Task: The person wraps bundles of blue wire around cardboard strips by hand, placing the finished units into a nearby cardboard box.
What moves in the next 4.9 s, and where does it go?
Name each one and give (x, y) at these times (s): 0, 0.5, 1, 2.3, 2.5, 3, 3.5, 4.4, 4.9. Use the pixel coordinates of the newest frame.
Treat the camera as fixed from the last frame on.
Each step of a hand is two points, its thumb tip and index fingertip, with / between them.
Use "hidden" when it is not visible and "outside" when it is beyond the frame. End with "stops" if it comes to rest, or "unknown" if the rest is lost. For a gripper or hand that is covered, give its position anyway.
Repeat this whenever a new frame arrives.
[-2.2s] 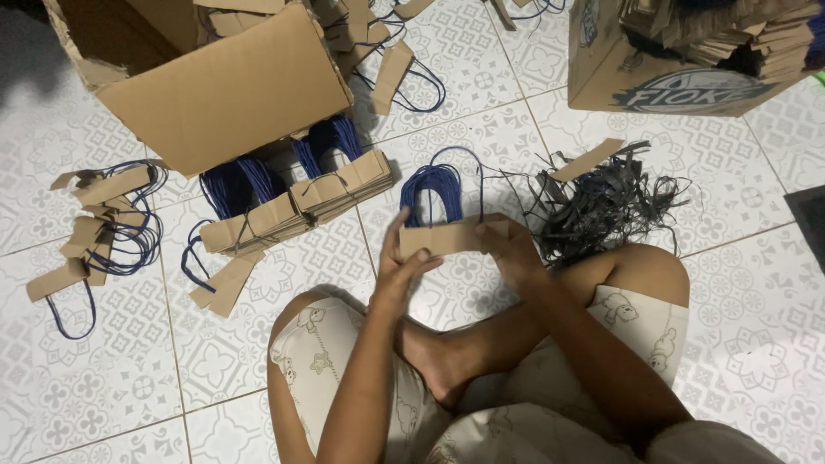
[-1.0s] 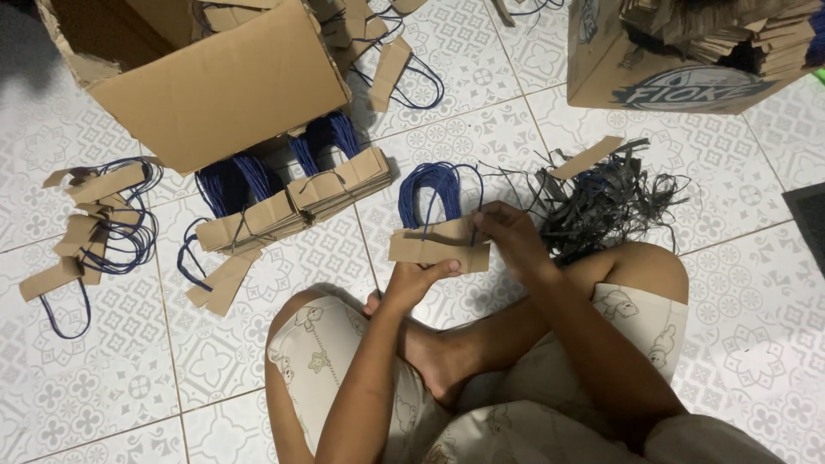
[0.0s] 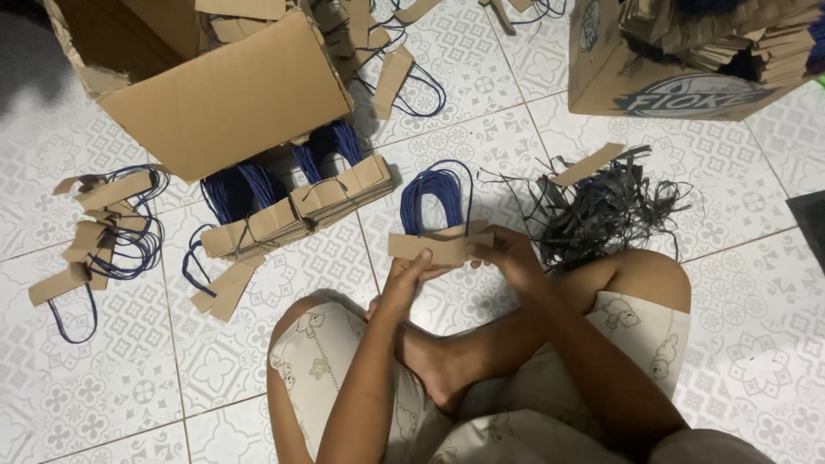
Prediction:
blue cord handle with cardboard strip: (402, 86) (402, 86) (402, 86) (402, 86) (402, 86) (402, 86) (402, 86) (402, 86) (453, 92)
left hand: (427, 251)/(437, 249) (422, 258)/(402, 231) (424, 247)/(410, 226) (452, 261)/(447, 221) (459, 259)/(445, 220) (370, 226)/(382, 225) (381, 230)/(390, 229) (380, 215)/(383, 209) (382, 215)/(383, 206)
right hand: (465, 251)/(470, 245) (487, 235)/(491, 219) (470, 234)/(469, 221) (457, 267)/(450, 227) (458, 257)/(464, 218) (494, 197)/(486, 214) (479, 200)/(478, 217) (446, 136)/(429, 114) (475, 136)/(471, 134)

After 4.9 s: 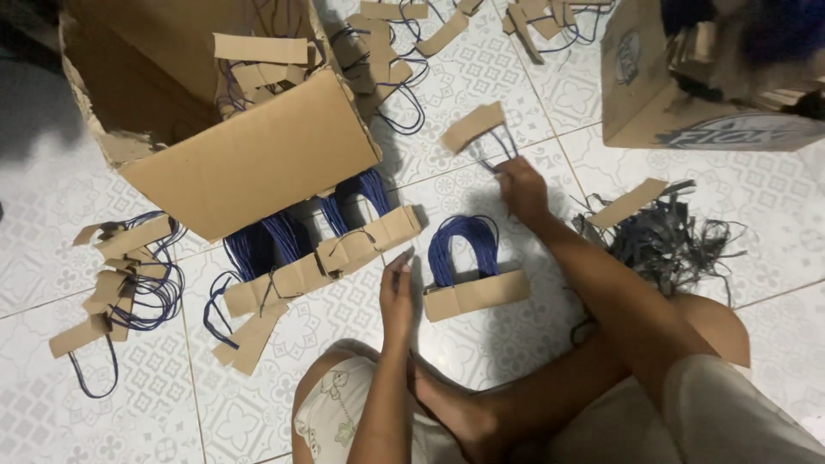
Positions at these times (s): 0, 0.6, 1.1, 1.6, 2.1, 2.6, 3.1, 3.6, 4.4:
blue cord handle with cardboard strip: (481, 135) (488, 296) (495, 350) (491, 359) (493, 367) (490, 364) (494, 364) (522, 352) (478, 306)
left hand: (408, 264)/(407, 253) (451, 317)/(407, 284) (457, 323)/(453, 313) (436, 318)/(470, 302) (429, 337)/(467, 291) (441, 324)/(456, 291) (438, 314)/(460, 337) (446, 342)/(470, 339) (453, 323)/(444, 296)
right hand: (502, 173)/(497, 171) (538, 320)/(533, 309) (542, 329)/(569, 288) (501, 339)/(506, 311) (494, 344)/(501, 312) (491, 347)/(490, 317) (516, 327)/(515, 311) (572, 314)/(557, 312) (521, 301)/(505, 288)

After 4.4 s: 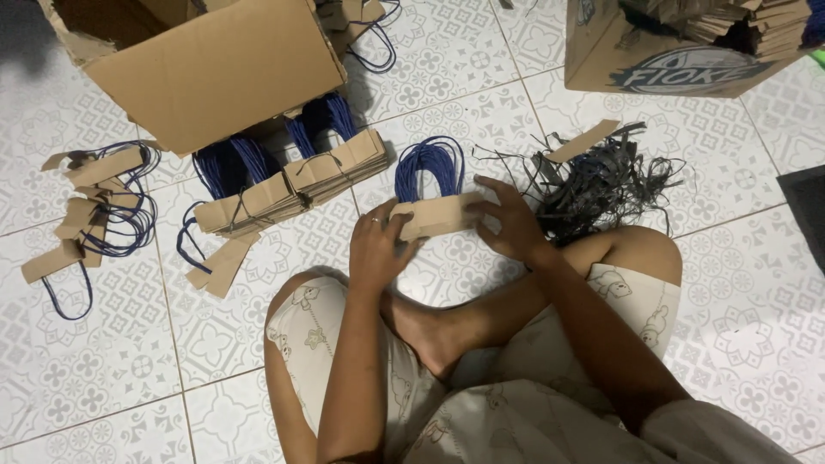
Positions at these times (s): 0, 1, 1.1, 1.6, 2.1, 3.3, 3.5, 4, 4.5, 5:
left hand: (417, 242)/(409, 216) (423, 242)/(408, 210) (424, 238)/(407, 209) (466, 241)/(455, 198) (463, 243)/(443, 203) (452, 238)/(444, 206) stops
right hand: (480, 222)/(465, 209) (468, 222)/(463, 197) (467, 226)/(462, 196) (466, 225)/(462, 200) (468, 224)/(458, 206) (481, 220)/(483, 176) (479, 191)/(456, 177) (444, 173)/(444, 158) (455, 157)/(474, 139) (454, 163)/(454, 148)

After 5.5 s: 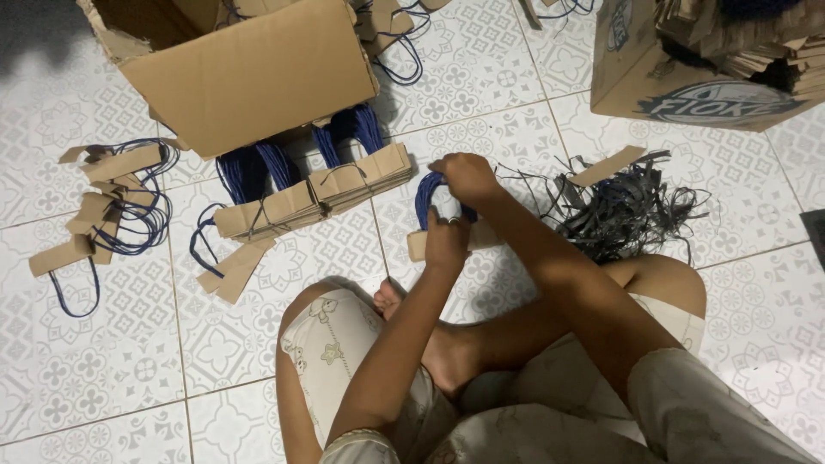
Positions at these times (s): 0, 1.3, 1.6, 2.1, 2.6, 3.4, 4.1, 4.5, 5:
left hand: (464, 254)/(458, 225) (457, 238)/(459, 238) (467, 254)/(455, 231) (457, 243)/(451, 227) (501, 267)/(457, 195) (410, 215)/(397, 223) (458, 251)/(450, 217) (461, 247)/(452, 213) (417, 102)/(414, 97)
right hand: (441, 174)/(436, 172) (456, 242)/(465, 204) (464, 248)/(468, 210) (465, 245)/(464, 210) (506, 222)/(516, 189) (470, 206)/(486, 206) (456, 253)/(466, 212) (458, 244)/(466, 207) (455, 104)/(456, 104)

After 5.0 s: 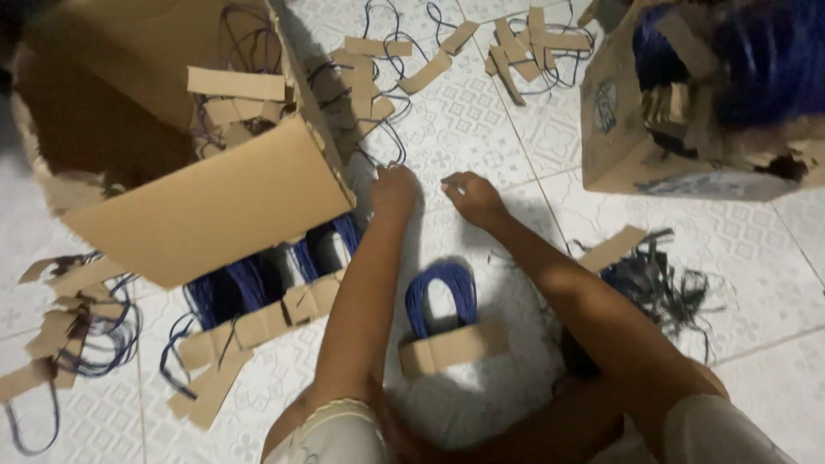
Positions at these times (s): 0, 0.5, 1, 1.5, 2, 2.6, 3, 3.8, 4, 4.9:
small bunch of blue cord handles with cardboard strips: (373, 133) (382, 137) (460, 254) (485, 390) (466, 357) (453, 368) (452, 365) (450, 370) (438, 358) (443, 387)
left hand: (402, 183)/(400, 176) (409, 165)/(406, 169) (421, 177)/(439, 180) (433, 334)/(448, 347) (389, 357)/(364, 301) (387, 364)/(404, 334) (411, 361)/(416, 341) (405, 357)/(410, 338) (398, 358)/(402, 337) (374, 362)/(413, 332)
right hand: (443, 187)/(444, 184) (439, 194)/(444, 166) (491, 233)/(512, 176) (512, 346)/(523, 329) (508, 345)/(510, 334) (484, 350)/(492, 321) (499, 328)/(492, 333) (527, 335)/(508, 327) (482, 396)/(496, 349) (472, 401)/(472, 376)

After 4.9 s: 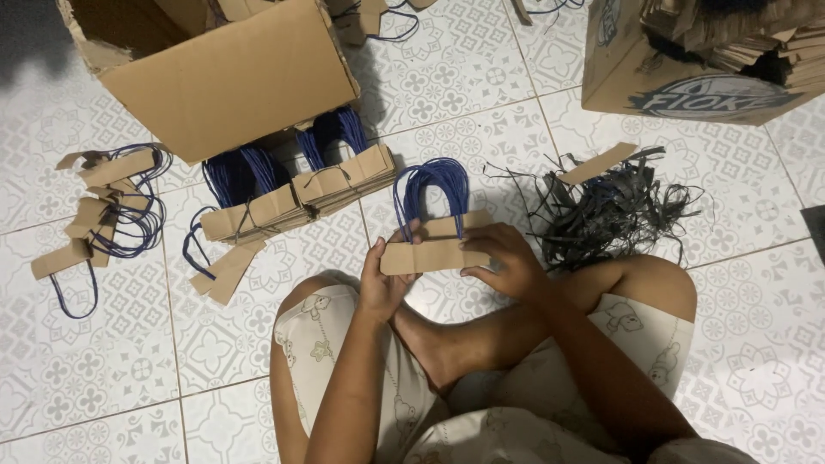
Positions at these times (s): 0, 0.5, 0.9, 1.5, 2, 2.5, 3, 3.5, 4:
small bunch of blue cord handles with cardboard strips: (434, 242) (436, 237) (450, 273) (442, 260) (441, 223) (442, 220) (445, 225) hidden hidden
left hand: (377, 238)/(413, 221) (370, 234)/(427, 219) (409, 250)/(440, 255) (380, 231)/(428, 234) (410, 235)/(405, 222) (438, 246)/(410, 212) (424, 259)/(428, 219) (464, 267)/(435, 204) (465, 253)/(448, 214)
right hand: (461, 272)/(462, 247) (462, 263)/(462, 239) (493, 230)/(487, 205) (499, 189)/(485, 174) (479, 229)/(479, 214) (473, 227)/(469, 208) (469, 250)/(456, 214) (459, 224)/(461, 190) (452, 234)/(456, 197)

